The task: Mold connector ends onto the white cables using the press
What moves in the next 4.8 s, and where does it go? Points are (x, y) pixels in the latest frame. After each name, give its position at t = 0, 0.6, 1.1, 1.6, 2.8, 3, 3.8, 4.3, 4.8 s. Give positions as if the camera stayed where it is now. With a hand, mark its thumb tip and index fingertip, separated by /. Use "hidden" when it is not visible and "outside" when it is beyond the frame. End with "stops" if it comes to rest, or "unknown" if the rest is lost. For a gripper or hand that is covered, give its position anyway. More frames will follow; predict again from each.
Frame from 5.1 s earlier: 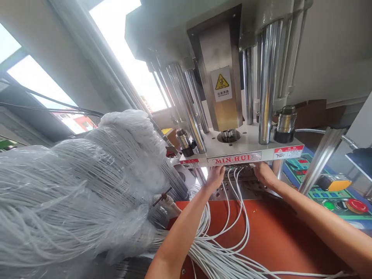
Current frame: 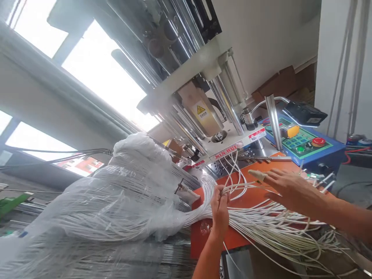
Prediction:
metal connector fixture bar: (270, 159) (270, 159) (270, 159) (270, 159) (270, 159) (270, 159) (270, 159) (257, 157) (264, 168)
small bunch of white cables: (231, 190) (238, 190) (255, 202) (270, 186) (274, 191) (279, 193) (268, 191) (253, 184) (263, 187)
left hand: (224, 193)/(226, 195) (236, 199)/(236, 199) (266, 214)/(265, 213) (273, 187)/(279, 195) (283, 185)/(283, 191) (288, 185)/(286, 192) (277, 182)/(276, 187) (262, 178)/(261, 179) (270, 183)/(269, 189)
right hand: (263, 187)/(248, 171) (267, 192)/(249, 181) (258, 198)/(253, 198) unknown

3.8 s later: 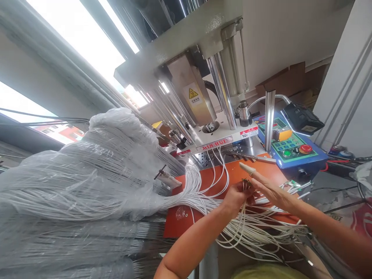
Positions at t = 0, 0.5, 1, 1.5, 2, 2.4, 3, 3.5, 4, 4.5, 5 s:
metal connector fixture bar: (253, 157) (244, 156) (248, 169) (249, 170) (244, 171) stops
small bunch of white cables: (245, 194) (233, 183) (242, 188) (243, 188) (239, 186) (242, 190) (237, 187) stops
left hand: (256, 187)/(255, 191) (243, 179)/(243, 179) (250, 185)/(248, 191) (250, 184)/(249, 189) (247, 182)/(248, 184) (247, 188)/(249, 189) (248, 186)/(248, 185) (246, 179)/(244, 177) (239, 180)/(241, 179) stops
right hand: (254, 178)/(244, 163) (257, 162)/(255, 163) (255, 179)/(249, 174) (256, 180)/(248, 172) (253, 184)/(247, 179) (252, 183)/(246, 179) (246, 185)/(252, 182) (245, 183)/(245, 177) stops

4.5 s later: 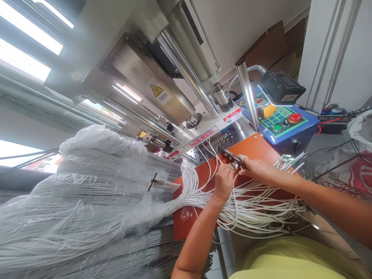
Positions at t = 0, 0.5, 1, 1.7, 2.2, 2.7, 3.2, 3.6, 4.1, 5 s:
left hand: (233, 169)/(237, 170) (233, 168)/(237, 169) (233, 168)/(237, 169) (229, 165)/(229, 162) (221, 162)/(221, 160) (228, 163)/(230, 162) (232, 163)/(233, 163) (231, 161)/(232, 162) (219, 153)/(219, 153) (224, 160)/(227, 159)

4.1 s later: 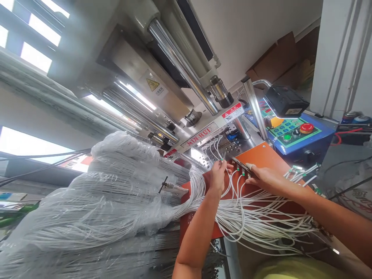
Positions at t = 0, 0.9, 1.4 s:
left hand: (226, 161)/(227, 160) (231, 168)/(235, 167) (230, 167)/(235, 167)

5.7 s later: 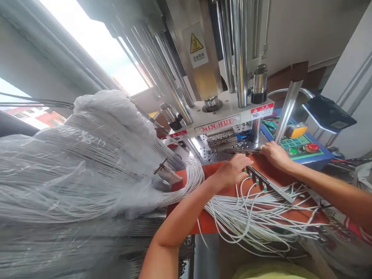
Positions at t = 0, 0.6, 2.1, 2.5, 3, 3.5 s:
metal connector fixture bar: (267, 182) (257, 178) hidden hidden (216, 139) hidden
metal connector fixture bar: (245, 151) (255, 153) hidden hidden hidden hidden
small bunch of white cables: (248, 190) (245, 190) (219, 152) (220, 152) (220, 154) (224, 154)
left hand: (246, 174)/(255, 165) (249, 174)/(254, 166) (210, 135)/(210, 134) (209, 137)/(211, 136) (210, 144)/(212, 141) (225, 143)/(224, 136)
right hand: (258, 152)/(261, 155) (264, 189)/(260, 175) unknown

